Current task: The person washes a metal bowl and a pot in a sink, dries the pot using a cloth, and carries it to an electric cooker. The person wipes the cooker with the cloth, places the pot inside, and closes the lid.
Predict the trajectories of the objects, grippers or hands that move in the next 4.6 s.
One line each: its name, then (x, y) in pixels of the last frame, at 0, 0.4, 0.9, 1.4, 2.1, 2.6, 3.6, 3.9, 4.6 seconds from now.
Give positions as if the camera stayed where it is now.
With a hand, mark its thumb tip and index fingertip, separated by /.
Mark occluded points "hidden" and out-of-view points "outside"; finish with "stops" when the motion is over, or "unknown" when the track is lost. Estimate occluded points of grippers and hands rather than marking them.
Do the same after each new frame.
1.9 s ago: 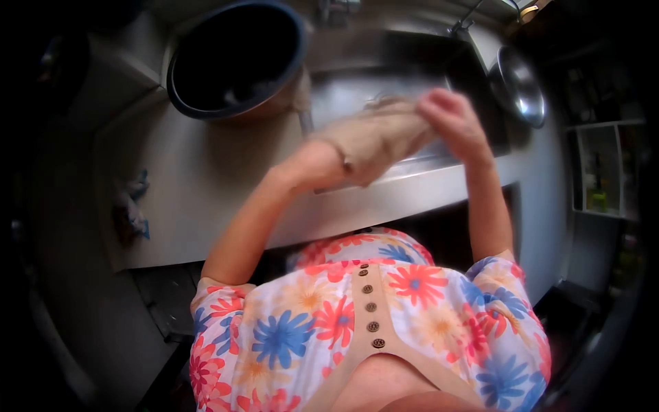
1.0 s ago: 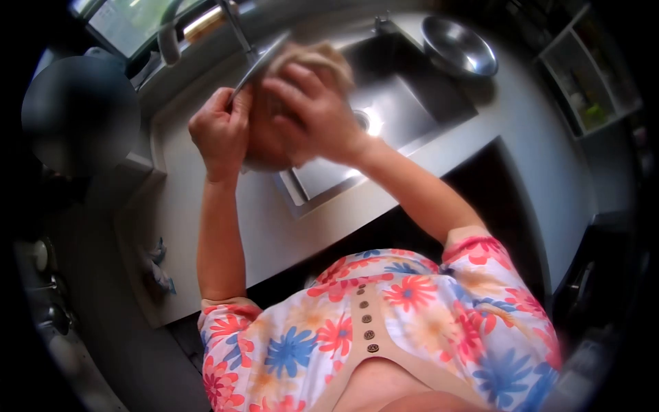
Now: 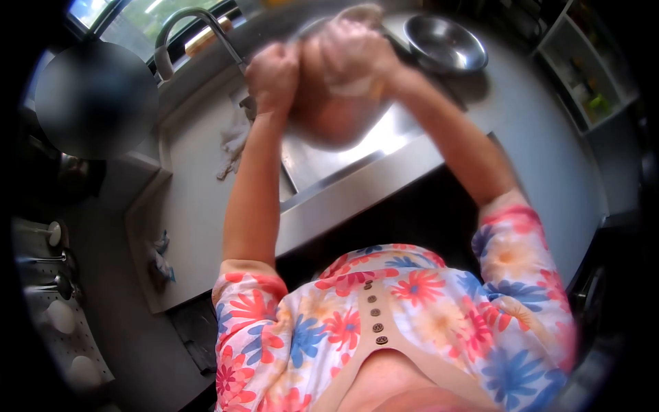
copper-coloured inner pot with black interior: (335, 88) (309, 61) (333, 78) (383, 63) (336, 71) (319, 68) (374, 63) (365, 67) (362, 89)
beige cloth: (355, 46) (325, 56) (385, 60) (424, 53) (389, 68) (382, 61) (435, 140) (447, 106) (414, 46)
left hand: (292, 43)/(288, 59) (259, 36)/(278, 30) (279, 49)/(297, 42) (302, 46)/(314, 41) (267, 71)/(278, 62) (295, 78)/(303, 69) (291, 80)/(310, 71) (310, 86)/(322, 81) (286, 100)/(301, 94)
right hand: (325, 63)/(331, 40) (318, 59)/(299, 44) (366, 100)/(357, 69) (395, 34)/(383, 36) (371, 61)/(359, 57) (335, 70)/(341, 31) (412, 67)/(397, 57) (431, 69)/(424, 53) (395, 24)/(380, 26)

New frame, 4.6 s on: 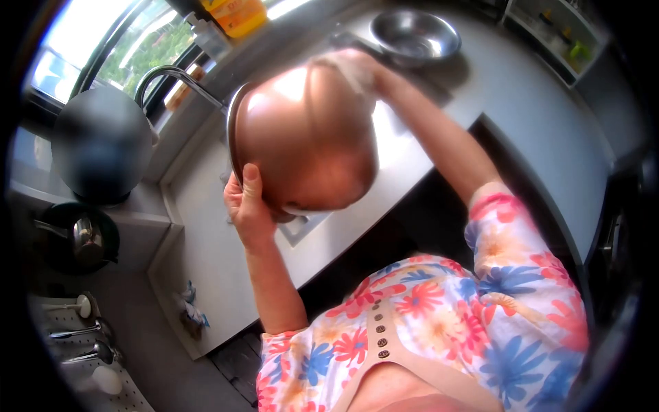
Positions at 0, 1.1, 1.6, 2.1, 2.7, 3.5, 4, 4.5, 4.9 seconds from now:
copper-coloured inner pot with black interior: (304, 139) (257, 128) (281, 144) (266, 136) (253, 126) (289, 186) (404, 222) (457, 269) (426, 311)
beige cloth: (348, 72) (371, 146) (278, 76) (322, 75) (308, 105) (343, 110) (446, 144) (473, 221) (430, 298)
left hand: (244, 170)/(257, 157) (204, 161)/(213, 142) (241, 144)/(250, 129) (214, 150)/(224, 135) (211, 148)/(220, 133) (199, 193)/(220, 178) (307, 216)/(332, 199) (407, 231)/(410, 242) (365, 287)/(361, 275)
right hand: (324, 57)/(313, 63) (344, 132)/(348, 133) (257, 134)/(243, 124) (313, 69)/(303, 78) (302, 116)/(313, 93) (343, 118)/(324, 107) (430, 132)/(411, 137) (453, 227)/(434, 218) (425, 304)/(426, 292)

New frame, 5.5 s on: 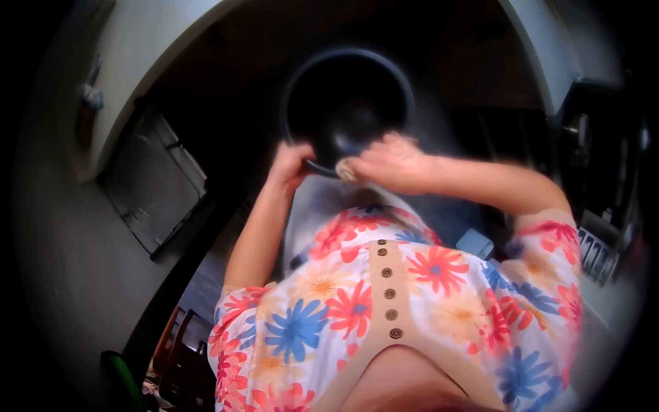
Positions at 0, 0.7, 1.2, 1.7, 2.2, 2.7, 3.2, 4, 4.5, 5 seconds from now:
copper-coloured inner pot with black interior: (347, 111) (336, 229) (317, 231) (324, 232) (329, 233) (318, 229) (333, 253) (244, 313) (200, 378) (193, 388)
beige cloth: (352, 168) (320, 181) (307, 192) (327, 187) (337, 188) (335, 254) (298, 234) (256, 300) (202, 382) (190, 407)
left hand: (314, 151)/(310, 152) (299, 243)/(300, 224) (288, 249)/(278, 223) (296, 256)/(286, 224) (298, 251)/(291, 225) (283, 240)/(275, 214) (293, 258)/(291, 233) (229, 321)/(223, 308) (196, 375)/(190, 368) (193, 389)/(188, 387)
right hand: (374, 175)/(364, 167) (334, 187)/(323, 178) (296, 192)/(299, 185) (320, 196)/(318, 191) (337, 201)/(335, 197) (336, 254)/(337, 249) (311, 233)/(302, 227) (250, 302)/(255, 294) (200, 383)/(202, 380) (188, 409)/(186, 406)

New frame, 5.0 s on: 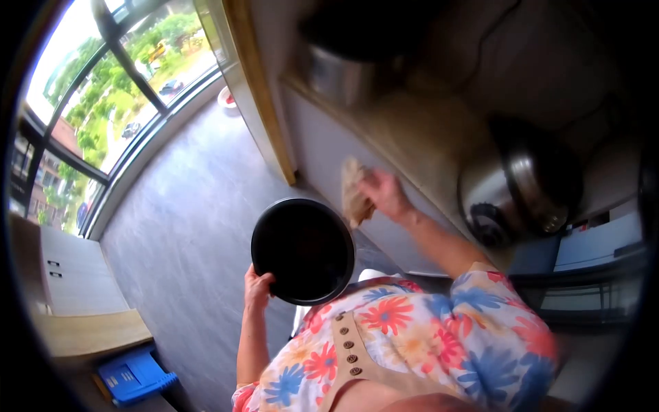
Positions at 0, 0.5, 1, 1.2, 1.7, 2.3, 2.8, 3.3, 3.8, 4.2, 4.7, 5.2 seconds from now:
copper-coloured inner pot with black interior: (303, 251) (275, 244) (249, 260) (249, 261) (248, 257) (249, 265) (248, 259) (254, 252) (256, 252) (256, 254) (260, 249) (264, 250)
beige cloth: (355, 193) (346, 163) hidden hidden hidden hidden (382, 189) (388, 180) (394, 173) (391, 186) (396, 172) (393, 177)
left hand: (274, 276)/(272, 263) (251, 257)/(252, 248) (229, 273)/(228, 264) (228, 269)/(228, 261) (226, 262)/(227, 255) (225, 271)/(226, 264) (225, 266)/(226, 258) (231, 258)/(232, 251) (232, 259)/(234, 252) (232, 259)/(233, 252) (236, 256)/(237, 249) (239, 255)/(241, 248)
right hand: (358, 184)/(358, 179) (354, 167)/(357, 160) (366, 149)/(357, 141) (360, 164)/(352, 156) (401, 191)/(398, 183) (383, 180)/(369, 163) (387, 193)/(382, 179) (387, 163)/(383, 150) (395, 176)/(392, 167) (386, 186)/(392, 185) (392, 172)/(393, 166) (378, 141)/(376, 135)

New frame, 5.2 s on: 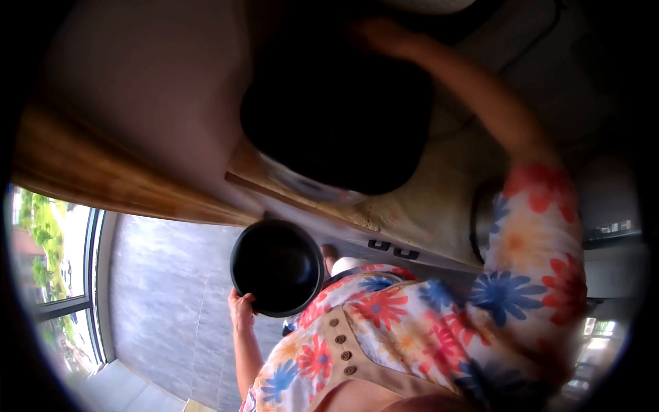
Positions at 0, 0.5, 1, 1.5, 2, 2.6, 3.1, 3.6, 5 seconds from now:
copper-coloured inner pot with black interior: (277, 268) (273, 277) (268, 272) (264, 272) (264, 273) (261, 277) (317, 313) (429, 103) (363, 120)
beige cloth: (413, 90) (414, 101) (415, 112) (418, 125) (314, 124) (349, 255) (454, 251) (471, 238) (450, 192)
left hand: (253, 296)/(249, 285) (250, 302)/(246, 292) (246, 299)/(242, 289) (246, 300)/(242, 290) (243, 300)/(239, 290) (244, 305)/(238, 295) (288, 369)/(273, 353) (330, 108)/(327, 89) (364, 40)/(363, 26)
right hand: (357, 45)/(348, 37) (337, 52)/(324, 45) (418, 117)/(406, 101) (419, 129)/(414, 114) (311, 122)/(304, 96) (360, 243)/(345, 239) (464, 241)/(457, 235) (482, 233)/(478, 219) (456, 179)/(444, 166)

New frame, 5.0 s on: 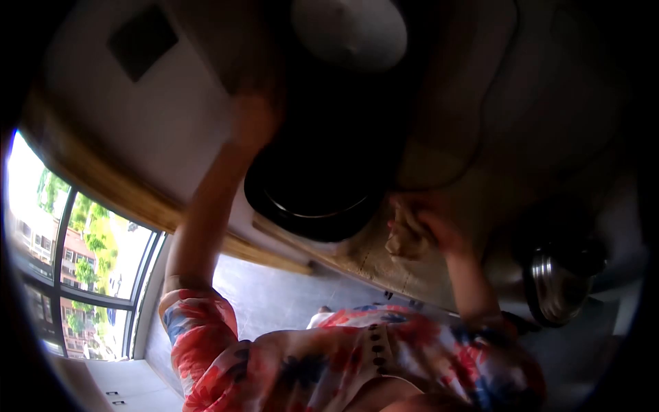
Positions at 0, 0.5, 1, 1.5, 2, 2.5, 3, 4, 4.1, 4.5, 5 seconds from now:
beige cloth: (407, 232) (419, 214) (430, 198) (445, 181) (335, 155) (303, 131) (282, 115) (300, 147) (288, 176) (365, 132) (230, 198)
black hinged electric cooker lid: (349, 29) (346, 35) (342, 43) (297, 162) (278, 173) stops

